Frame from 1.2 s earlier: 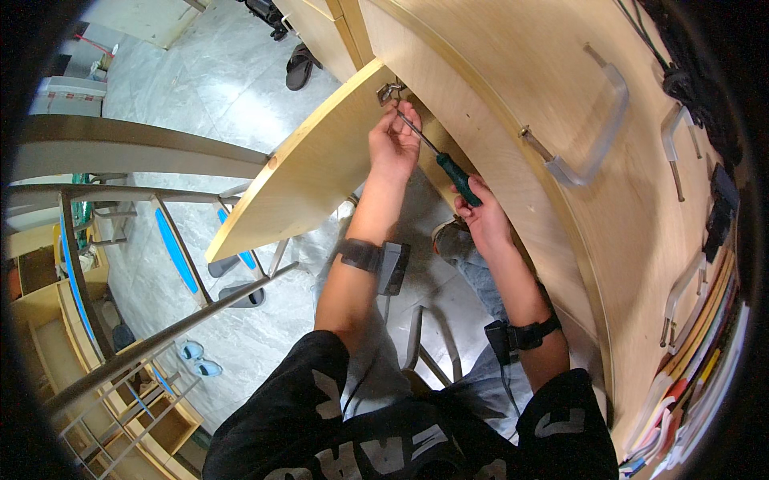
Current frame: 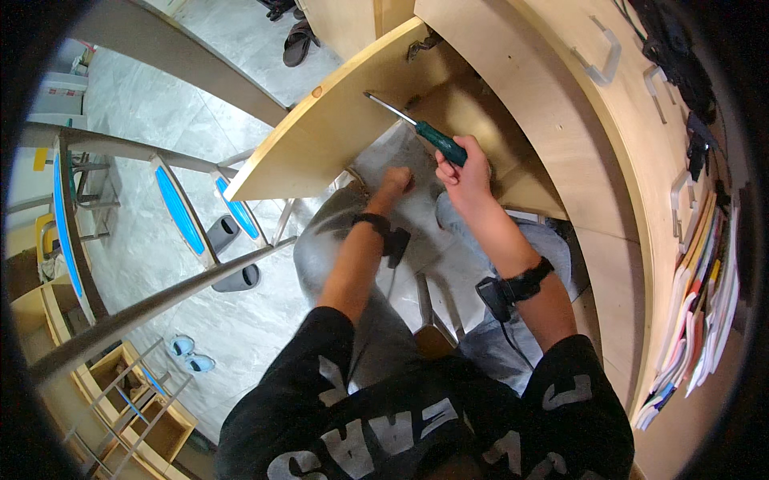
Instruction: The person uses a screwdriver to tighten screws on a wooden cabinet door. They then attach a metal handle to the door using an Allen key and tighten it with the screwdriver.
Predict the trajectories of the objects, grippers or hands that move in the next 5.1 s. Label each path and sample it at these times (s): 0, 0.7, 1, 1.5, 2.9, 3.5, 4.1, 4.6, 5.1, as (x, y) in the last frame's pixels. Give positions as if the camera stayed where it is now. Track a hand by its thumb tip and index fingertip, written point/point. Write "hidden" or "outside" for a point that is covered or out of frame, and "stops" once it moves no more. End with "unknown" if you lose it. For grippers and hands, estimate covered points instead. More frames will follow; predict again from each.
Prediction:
green-handled screwdriver: (427, 132) (479, 125) (461, 124) (441, 168) (427, 144) stops
left hand: (410, 174)/(413, 182) (420, 117)/(426, 117) (425, 130)/(434, 133) (421, 128)/(429, 123) (403, 118)/(409, 115) (405, 117)/(409, 114) (406, 117)/(407, 115) (405, 114)/(409, 114) (437, 140)/(435, 138)
right hand: (461, 138)/(450, 149) (506, 136)/(493, 145) (484, 135)/(476, 141) (460, 176)/(456, 182) (441, 154)/(439, 155) (445, 153)/(442, 151) (449, 151)/(441, 158) (442, 152)/(441, 153) (437, 151)/(440, 146)

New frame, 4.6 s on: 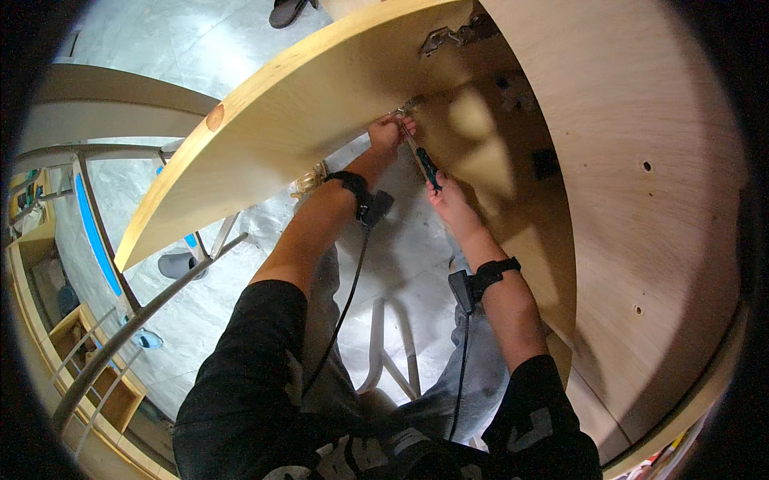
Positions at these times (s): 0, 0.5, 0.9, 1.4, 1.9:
left hand: (400, 114)/(405, 115) (433, 156)/(431, 151) (435, 154)/(436, 146) (435, 149)/(432, 153) (427, 155)/(429, 147)

